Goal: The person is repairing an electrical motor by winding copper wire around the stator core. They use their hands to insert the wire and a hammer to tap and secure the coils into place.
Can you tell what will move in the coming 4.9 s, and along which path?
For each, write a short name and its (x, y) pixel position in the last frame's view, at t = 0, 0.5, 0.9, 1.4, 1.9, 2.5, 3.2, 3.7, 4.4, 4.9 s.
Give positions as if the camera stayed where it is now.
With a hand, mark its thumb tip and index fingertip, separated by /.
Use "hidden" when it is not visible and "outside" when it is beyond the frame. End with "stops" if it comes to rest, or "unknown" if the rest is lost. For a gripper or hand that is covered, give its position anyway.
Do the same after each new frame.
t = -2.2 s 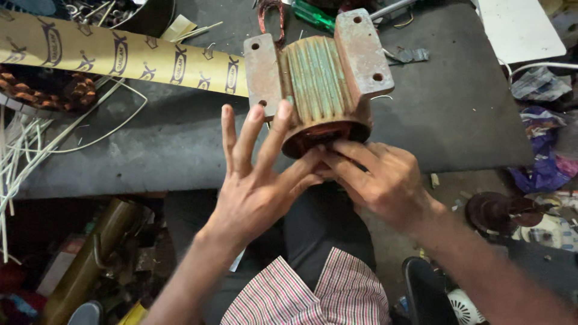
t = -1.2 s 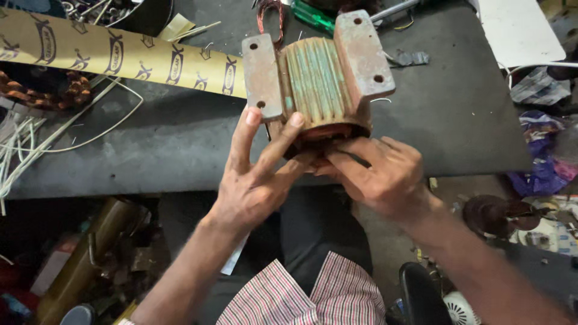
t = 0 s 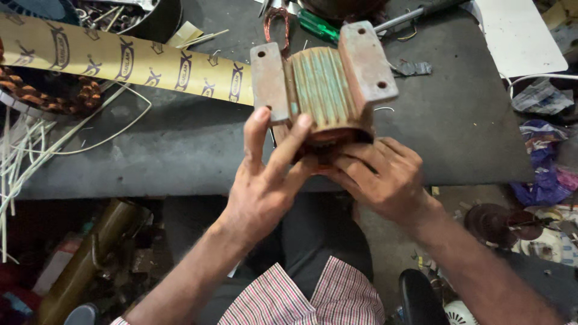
rusty motor stator housing with copper windings: (322, 99) (324, 98) (327, 101) (321, 102) (324, 105) (337, 96) (396, 83) (395, 82) (391, 84) (393, 90)
red-tipped mallet with black grip: (405, 18) (405, 18) (405, 18) (405, 18) (404, 20) (476, 60) (447, 193) (433, 179) (420, 190) (409, 203)
left hand: (302, 170)/(307, 159) (316, 154)/(256, 111) (314, 160)/(290, 121) (323, 171)/(284, 125) (334, 175)/(287, 126) (344, 167)/(299, 101) (376, 160)/(423, 79) (373, 165)/(415, 81) (375, 163)/(410, 84) (368, 161)/(402, 85)
right hand: (331, 174)/(341, 162) (346, 154)/(387, 112) (335, 152)/(362, 118) (384, 136)/(390, 113) (406, 28)/(406, 16) (473, 102)/(471, 84) (444, 204)/(447, 171) (428, 195)/(426, 161) (412, 204)/(421, 172) (403, 196)/(410, 163)

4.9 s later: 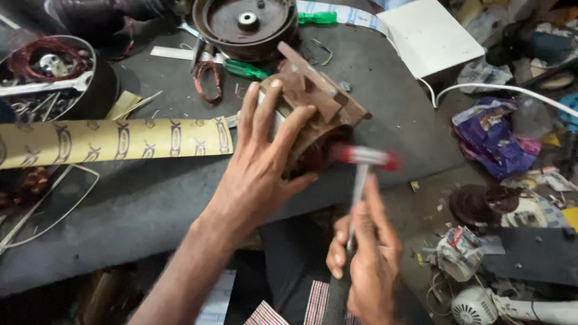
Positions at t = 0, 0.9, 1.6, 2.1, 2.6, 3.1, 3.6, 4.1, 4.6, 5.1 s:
rusty motor stator housing with copper windings: (309, 113) (310, 112) (309, 111) (306, 111) (305, 109) (298, 110) stops
red-tipped mallet with black grip: (356, 212) (344, 211) (401, 198) (418, 171) (388, 121) (393, 120) stops
left hand: (311, 181)/(310, 108) (310, 181)/(308, 108) (312, 176)/(312, 109) (307, 184)/(311, 108) (311, 171)/(310, 105) (296, 172)/(286, 95) (301, 181)/(283, 99) (291, 191)/(281, 96) (294, 186)/(280, 96) (306, 173)/(274, 96)
right hand: (348, 207)/(352, 173) (328, 220)/(333, 188) (389, 205)/(411, 171) (395, 180)/(420, 138) (382, 138)/(390, 105) (351, 66)/(333, 55) (357, 98)/(337, 81) (358, 96)/(335, 82) (355, 97)/(335, 86) (356, 96)/(336, 87)

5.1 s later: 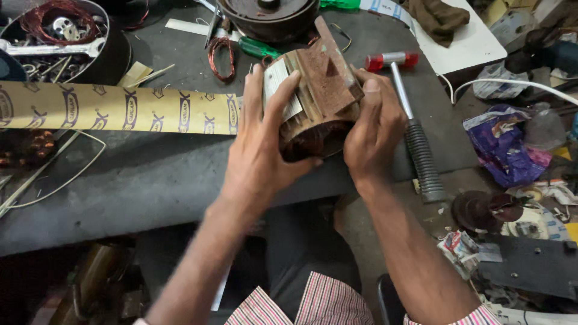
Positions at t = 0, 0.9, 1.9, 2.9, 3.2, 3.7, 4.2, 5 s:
rusty motor stator housing with copper windings: (312, 96) (315, 98) (276, 102) (225, 109) (243, 106) (220, 128) (272, 192) (224, 163)
long yellow printed paper strip: (103, 108) (103, 108) (103, 108) (103, 108) (109, 66) (89, 103) stops
small white and blue paper piece: (220, 291) (220, 291) (220, 291) (119, 169) (139, 106) (112, 128) stops
left hand: (315, 160)/(292, 75) (310, 166)/(241, 109) (222, 170)/(205, 147) (90, 161)/(86, 157) (107, 104)/(94, 113) (176, 155)/(171, 124) (247, 228)/(193, 182) (189, 96)/(192, 106)
right hand: (377, 83)/(356, 73) (392, 82)/(368, 61) (310, 60)/(312, 29) (221, 71)/(233, 18) (254, 65)/(277, 9) (249, 122)/(274, 40) (289, 250)/(353, 224) (301, 148)/(270, 111)

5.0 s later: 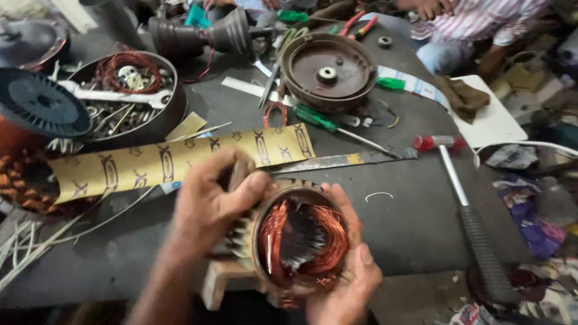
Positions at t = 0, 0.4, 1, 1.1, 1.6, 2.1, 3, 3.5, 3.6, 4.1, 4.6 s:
rusty motor stator housing with copper windings: (289, 242) (292, 204) (291, 185) (295, 185) (276, 187) (285, 184) (280, 184) (291, 180) (296, 179) (296, 179) (282, 179)
left hand: (268, 175)/(258, 177) (350, 195)/(343, 154) (329, 173)/(274, 128) (331, 182)/(289, 131) (285, 229)/(276, 195) (282, 258)/(279, 235) (266, 268)/(279, 260) (277, 250)/(281, 235) (278, 251)/(282, 237) (274, 250)/(273, 241) (274, 245)/(270, 239)
right hand: (373, 237)/(333, 189) (413, 233)/(405, 195) (346, 256)/(353, 222) (340, 260)/(345, 229) (293, 258)/(292, 243) (300, 265)/(303, 239) (298, 271)/(304, 256) (295, 258)/(292, 235) (294, 265)/(294, 237) (292, 248)/(295, 234) (305, 240)/(301, 232)

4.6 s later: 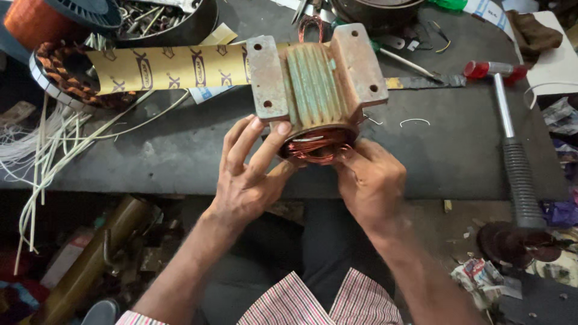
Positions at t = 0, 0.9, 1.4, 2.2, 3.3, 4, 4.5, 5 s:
rusty motor stator housing with copper windings: (316, 92) (333, 94) (321, 93) (353, 89) (382, 91) (361, 90) stops
left hand: (301, 159)/(299, 151) (305, 157)/(267, 108) (308, 174)/(306, 157) (329, 154)/(341, 139) (335, 144)/(388, 119) (322, 163)/(317, 156) (321, 166)/(327, 154) (336, 148)/(315, 89)
right hand: (333, 158)/(330, 149) (350, 151)/(365, 119) (332, 175)/(348, 147) (354, 166)/(361, 144) (332, 176)/(343, 163) (328, 169)/(344, 158) (326, 156)/(344, 154) (352, 167)/(353, 155)

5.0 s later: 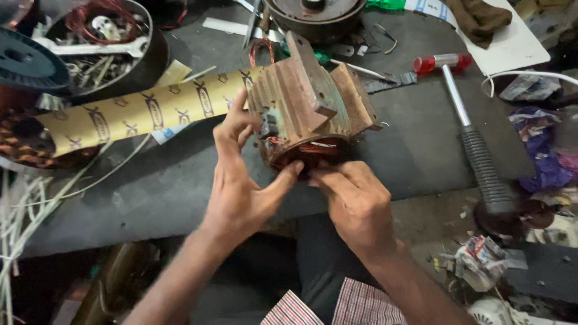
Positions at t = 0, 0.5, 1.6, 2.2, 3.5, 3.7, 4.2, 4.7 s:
rusty motor stator housing with copper windings: (309, 107) (310, 106) (318, 117) (345, 111) (341, 108) (349, 95) (336, 102) (332, 100)
red-tipped mallet with black grip: (465, 122) (465, 122) (465, 124) (461, 232) (388, 215) (382, 236) (343, 219) (338, 219)
left hand: (297, 167)/(261, 115) (283, 176)/(261, 104) (351, 109)/(335, 35) (437, 67)/(386, 53) (416, 72)/(367, 36) (350, 172)/(348, 70) (320, 174)/(322, 86) (317, 175)/(320, 84)
right hand: (319, 181)/(316, 169) (307, 183)/(308, 176) (452, 135)/(475, 109) (454, 238)/(461, 218) (381, 227)/(389, 195) (376, 238)/(390, 206) (362, 225)/(363, 197) (342, 224)/(339, 199)

